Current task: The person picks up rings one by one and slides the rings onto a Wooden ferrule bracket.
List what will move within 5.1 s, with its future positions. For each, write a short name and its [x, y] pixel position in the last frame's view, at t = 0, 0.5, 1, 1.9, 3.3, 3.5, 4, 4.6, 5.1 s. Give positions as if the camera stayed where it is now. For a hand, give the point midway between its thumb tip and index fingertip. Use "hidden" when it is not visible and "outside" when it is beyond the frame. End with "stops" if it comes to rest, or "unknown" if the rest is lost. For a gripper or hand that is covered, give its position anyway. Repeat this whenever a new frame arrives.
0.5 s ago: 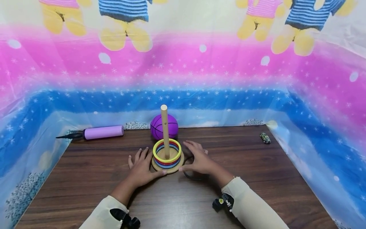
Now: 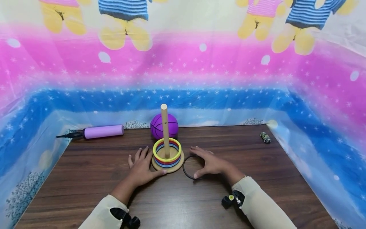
thin black ring: [194, 167] [194, 167] [195, 167] [201, 141] [188, 116] [181, 113] [169, 111] [165, 136] [166, 147]
right hand: [187, 159] [192, 164] [192, 164] [197, 139] [185, 115] [178, 113] [168, 110] [164, 133] [164, 141]

